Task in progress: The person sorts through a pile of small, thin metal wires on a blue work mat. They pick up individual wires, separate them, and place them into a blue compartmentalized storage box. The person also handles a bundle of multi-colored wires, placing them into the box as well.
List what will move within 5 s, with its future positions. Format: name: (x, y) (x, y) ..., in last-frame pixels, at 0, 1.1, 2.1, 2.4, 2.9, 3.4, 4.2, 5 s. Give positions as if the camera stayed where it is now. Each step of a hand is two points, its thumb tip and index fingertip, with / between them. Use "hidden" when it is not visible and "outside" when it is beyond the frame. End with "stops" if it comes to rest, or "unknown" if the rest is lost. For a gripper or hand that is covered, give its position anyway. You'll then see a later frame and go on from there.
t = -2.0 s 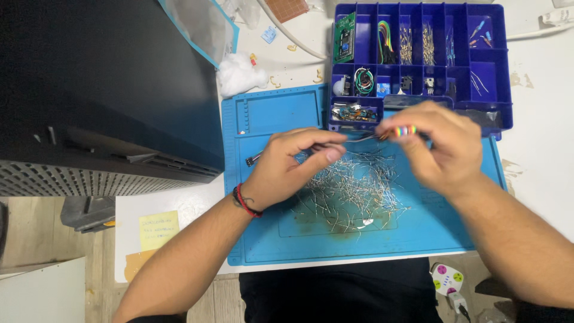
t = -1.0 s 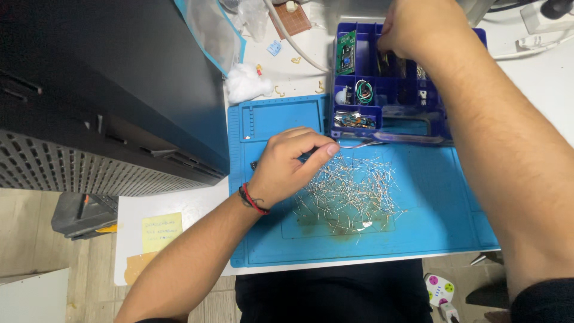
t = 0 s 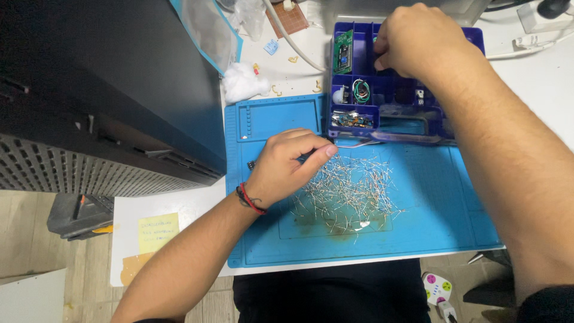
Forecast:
thin multicolored jumper wire bundle: hidden hidden (315, 144) (315, 144) (316, 138) (341, 135) (327, 145) (351, 157)
left hand: (334, 150)/(330, 155) (333, 150)/(329, 155) (304, 146)/(295, 146) (294, 150)/(290, 151) (293, 134)/(284, 139) (323, 149)/(327, 137) (319, 138)/(322, 130) (333, 154)/(349, 135)
right hand: (382, 70)/(378, 51) (388, 72)/(378, 58) (402, 61)/(388, 51) (370, 117)/(363, 112) (337, 139)/(333, 126) (350, 138)/(359, 105) (329, 166)/(331, 162) (341, 150)/(342, 146)

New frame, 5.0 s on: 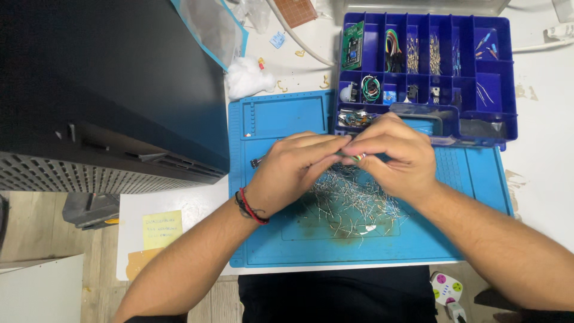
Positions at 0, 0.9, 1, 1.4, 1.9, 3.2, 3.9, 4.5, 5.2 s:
thin multicolored jumper wire bundle: (355, 160) (376, 46) (373, 54) hidden hidden (374, 51) stops
pile of thin metal wires: (350, 195) (350, 195) (350, 195) (350, 195) (350, 195) (350, 195) (332, 191) (325, 194) (323, 200)
left hand: (335, 157)/(352, 138) (281, 121)/(289, 109) (279, 127)/(288, 113) (269, 136)/(266, 137) (269, 150)/(266, 153) (262, 166)/(272, 169) (289, 145)/(290, 147) stops
right hand: (344, 153)/(345, 150) (370, 34)/(383, 24) (365, 39)/(378, 27) (370, 39)/(370, 33) (374, 54)/(369, 38) (363, 152)/(363, 150) (331, 197)/(338, 181) (319, 209)/(321, 183) (317, 215)/(322, 198)

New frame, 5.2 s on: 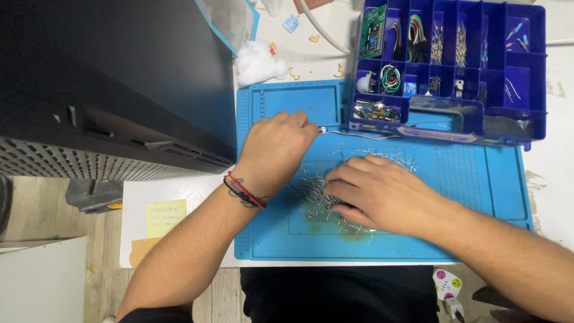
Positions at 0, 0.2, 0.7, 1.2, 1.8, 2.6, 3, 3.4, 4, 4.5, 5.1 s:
pile of thin metal wires: (335, 195) (340, 195) (369, 188) (363, 187) (368, 182) (379, 196) (381, 199) (381, 199) (380, 201) (375, 199) (375, 199)
left hand: (297, 138)/(306, 139) (310, 145)/(315, 142) (315, 176)/(322, 177) (325, 174)/(331, 175) (321, 159)/(318, 165) (354, 199)/(375, 172) (362, 196)/(366, 182) (360, 195)/(364, 179) (359, 187)/(356, 179) (353, 184)/(374, 172) (371, 214)/(375, 166)
right hand: (329, 211)/(334, 193) (344, 199)/(349, 173) (395, 240)/(417, 189) (352, 237)/(369, 193) (311, 246)/(314, 207) (395, 168)/(402, 169) (396, 164)/(398, 167) (395, 159)/(396, 162) (393, 164)/(396, 167) (431, 127)/(436, 126) (438, 79)/(449, 65)

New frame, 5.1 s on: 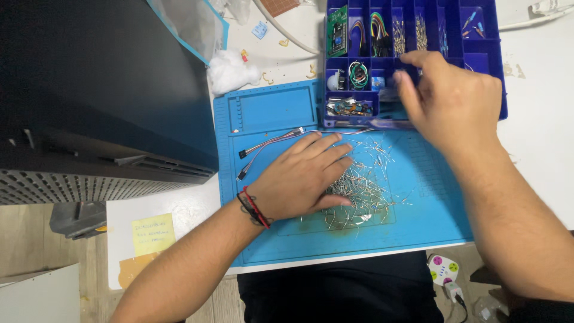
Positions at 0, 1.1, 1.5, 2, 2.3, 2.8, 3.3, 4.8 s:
pile of thin metal wires: (356, 188) (356, 188) (356, 188) (356, 188) (356, 188) (356, 188) (356, 188) (341, 185)
left hand: (351, 207)/(351, 160) (348, 202)/(344, 161) (348, 201)/(344, 162) (343, 160)/(348, 151) (325, 154)/(331, 154) (221, 109)/(229, 117) (284, 144)/(280, 147) (339, 215)/(339, 157)
right hand: (401, 71)/(409, 57) (363, 150)/(373, 156) (360, 155)/(370, 157) (355, 153)/(352, 151) (350, 155)/(348, 146) (346, 160)/(345, 160) (375, 133)/(371, 131) (351, 226)/(329, 186)

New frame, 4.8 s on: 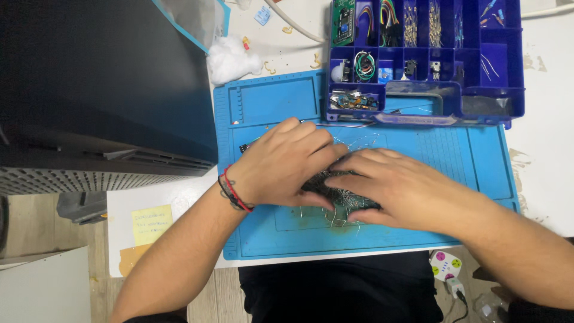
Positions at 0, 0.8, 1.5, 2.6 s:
pile of thin metal wires: (341, 184) (327, 170) (333, 170) (338, 174)
left hand: (339, 214)/(341, 152) (347, 167)/(340, 145) (339, 150)/(342, 148) (345, 162)/(341, 158)
right hand: (351, 224)/(330, 183) (354, 160)/(351, 143) (350, 160)/(354, 147) (356, 163)/(362, 158)

